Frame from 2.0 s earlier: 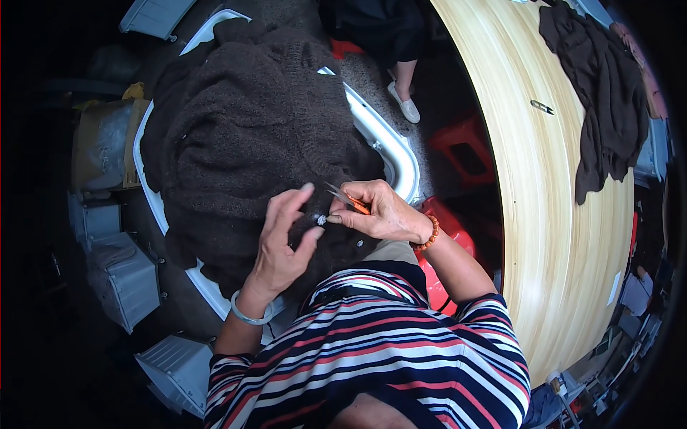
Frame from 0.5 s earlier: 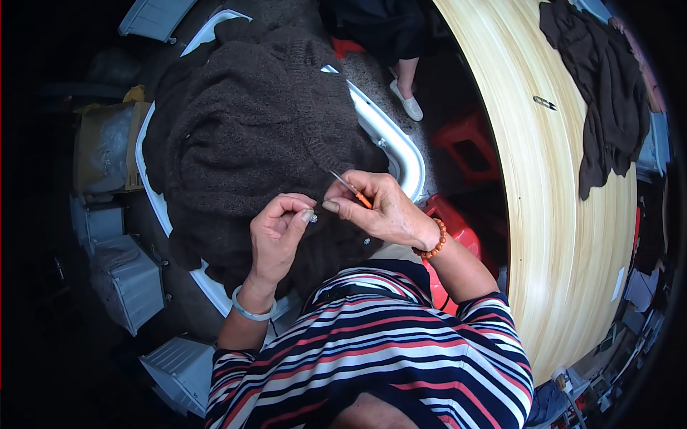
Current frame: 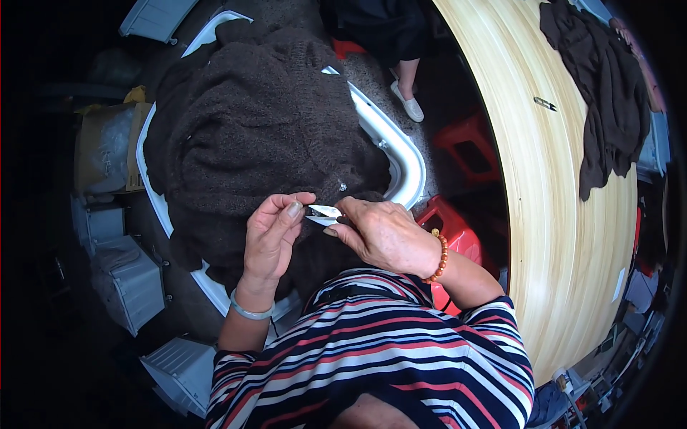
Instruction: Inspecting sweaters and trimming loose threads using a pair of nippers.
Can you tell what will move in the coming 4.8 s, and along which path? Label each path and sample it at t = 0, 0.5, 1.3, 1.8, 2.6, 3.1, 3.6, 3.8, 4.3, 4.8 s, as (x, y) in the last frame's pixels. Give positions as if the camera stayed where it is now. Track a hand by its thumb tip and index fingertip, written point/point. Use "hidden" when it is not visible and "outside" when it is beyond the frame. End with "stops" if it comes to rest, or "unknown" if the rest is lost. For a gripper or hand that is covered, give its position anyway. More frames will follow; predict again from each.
orange-handled thread nippers: (334, 216) (340, 212) (338, 207) (344, 195) (334, 225) (330, 233) (332, 235) (351, 225) (353, 221) (338, 221)
dark brown buttoned sweater: (273, 156) (274, 154) (266, 162) (261, 168) (267, 165) (269, 163) (270, 165) (270, 165) (262, 169) (259, 169)
left hand: (292, 207)/(295, 202) (294, 209)/(297, 205) (293, 246)/(291, 223) (293, 242)/(300, 233) (305, 240)/(310, 229) (304, 236)/(308, 228) (314, 244)/(311, 236) (307, 247)/(307, 242) (296, 245)/(298, 240) (308, 241)/(309, 235)
right hand: (336, 231)/(350, 220) (342, 219)/(358, 217) (341, 211)/(338, 204) (337, 208)/(336, 186) (329, 238)/(337, 230) (328, 243)/(337, 232) (323, 243)/(329, 234) (335, 231)/(340, 231) (336, 233)/(342, 231) (321, 235)/(327, 233)

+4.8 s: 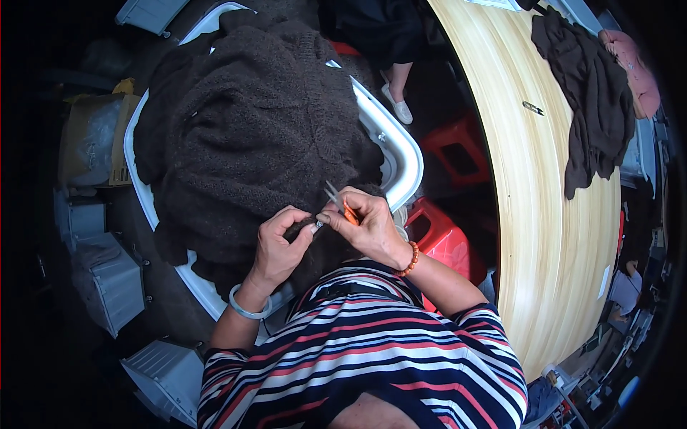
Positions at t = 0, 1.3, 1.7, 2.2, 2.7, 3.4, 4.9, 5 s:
orange-handled thread nippers: (343, 206) (340, 221) (321, 221) (331, 224) (327, 230) (390, 195) hidden hidden
dark brown buttoned sweater: (264, 150) (263, 148) (268, 147) (268, 143) (267, 145) (270, 151) (475, 238) (477, 238)
left hand: (310, 227)/(312, 220) (286, 207)/(291, 200) (288, 208)/(292, 201) (292, 210)/(297, 204) (289, 214)/(295, 207) (334, 210)/(329, 172) (456, 250)/(477, 192) (456, 252)/(478, 189)
right hand: (325, 220)/(331, 218) (332, 237)/(345, 225) (316, 230)/(332, 223) (323, 233)/(339, 225) (322, 238)/(337, 231) (375, 201)/(384, 207) (448, 273)/(463, 229) (449, 278)/(464, 240)

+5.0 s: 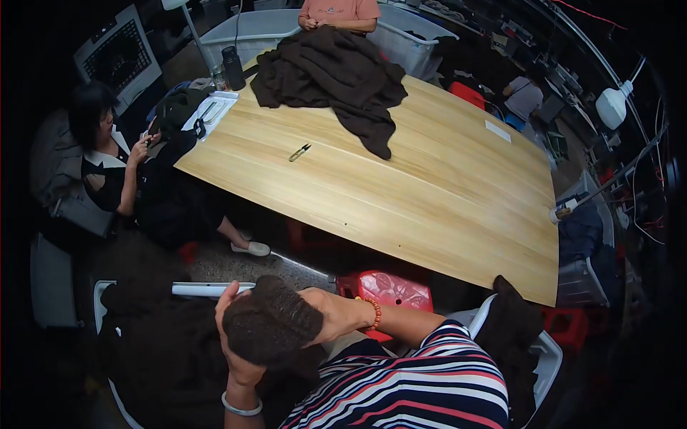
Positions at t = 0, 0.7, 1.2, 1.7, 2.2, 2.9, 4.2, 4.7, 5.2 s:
orange-handled thread nippers: hidden hidden hidden hidden hidden (366, 224) (223, 343) (231, 334) (215, 395)
dark brown buttoned sweater: (270, 324) (248, 367) (273, 354) (297, 280) (399, 221) (452, 136) stops
left hand: (281, 337)/(246, 300) (206, 366)/(197, 351) (239, 337)/(247, 309) (282, 281)/(270, 251) (316, 262)/(297, 222) (267, 345)/(248, 331) (234, 387)/(224, 384) (193, 422)/(190, 423) (194, 425)/(188, 428)
right hand: (299, 351)/(278, 327) (262, 342)/(250, 332) (225, 345)/(215, 341) (292, 297)/(277, 262) (404, 192)/(399, 163) (356, 218)/(350, 226) (227, 362)/(221, 350) (232, 351)/(229, 346) (222, 414)/(216, 409)

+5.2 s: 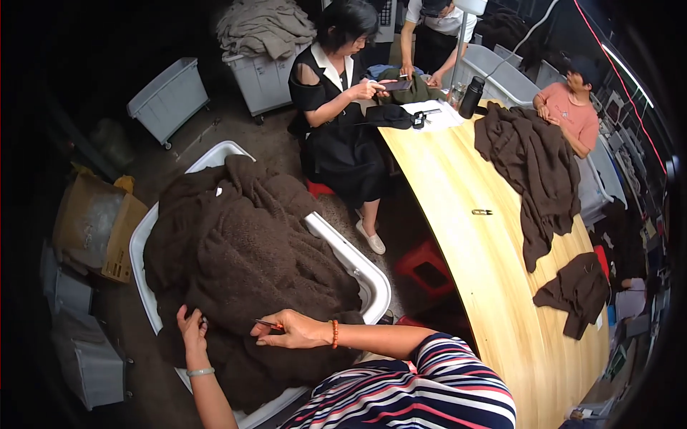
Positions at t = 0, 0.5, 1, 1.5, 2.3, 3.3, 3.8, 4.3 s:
orange-handled thread nippers: (274, 326) (295, 316) (303, 297) (328, 313) (329, 353) (312, 340) stops
dark brown buttoned sweater: (258, 257) (257, 264) (245, 272) (278, 258) (282, 272) (276, 268) (280, 270) (282, 268)
left hand: (198, 310)/(187, 305) (179, 299)/(177, 287) (145, 297)/(133, 279) (233, 294)/(235, 290) (220, 273)/(221, 274) (226, 300)/(229, 295) (236, 315)/(239, 313) (256, 319)/(239, 300)
right hand: (263, 344)/(258, 334) (278, 334)/(271, 326) (284, 304)/(277, 289) (314, 323)/(315, 307) (334, 356)/(315, 345) (313, 345)/(299, 333) (311, 341)/(301, 330) (315, 342)/(305, 332)

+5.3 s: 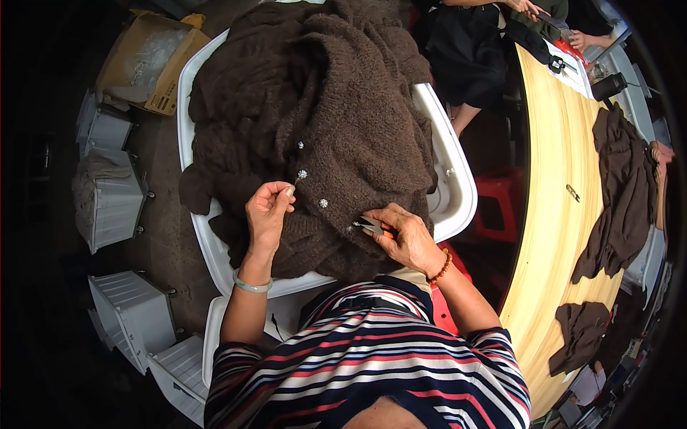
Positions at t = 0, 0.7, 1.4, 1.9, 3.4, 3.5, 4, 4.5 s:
orange-handled thread nippers: (379, 226) (379, 209) (381, 215) (377, 219) (404, 227) (405, 228) (395, 240) (392, 234)
left hand: (289, 188)/(289, 185) (286, 206)/(285, 204) (310, 178)/(309, 173) (295, 193)/(296, 191) (354, 225)/(347, 219) (352, 224)/(348, 222) (356, 250)/(355, 249) (307, 152)/(305, 143)
right hand: (376, 235)/(371, 216) (375, 221)/(380, 201) (378, 227)/(381, 207) (374, 229)/(376, 206) (400, 238)/(404, 219) (400, 240)/(405, 221) (392, 251)/(394, 231) (387, 244)/(390, 223)

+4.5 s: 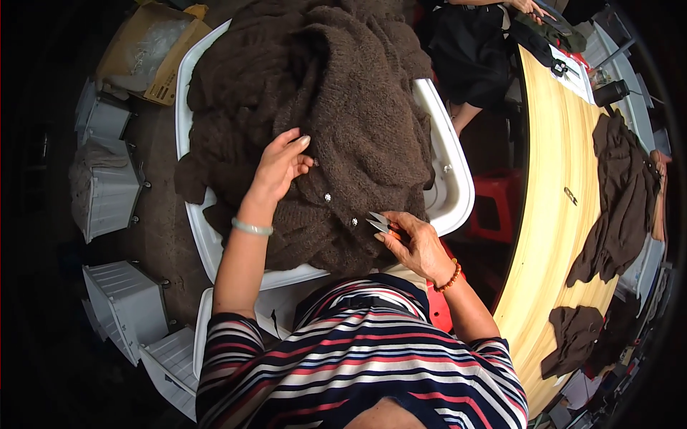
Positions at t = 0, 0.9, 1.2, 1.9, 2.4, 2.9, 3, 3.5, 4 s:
orange-handled thread nippers: (388, 227) (397, 226) (396, 227) (395, 228) (370, 221) (373, 213) (376, 214) (390, 216) (389, 215)
left hand: (305, 142)/(303, 133) (304, 200)/(309, 189) (318, 220)/(305, 203) (316, 211)/(315, 209) (308, 214)/(308, 213) (320, 213)/(317, 210) (323, 206)/(321, 204) (288, 205)/(292, 206) (277, 161)/(274, 157)
right hand: (382, 238)/(386, 217) (392, 237)/(397, 216) (392, 238)/(397, 217) (391, 238)/(396, 217) (367, 235)/(371, 212) (369, 224)/(375, 205) (373, 225)/(378, 207) (386, 227)/(391, 209) (387, 226)/(391, 209)

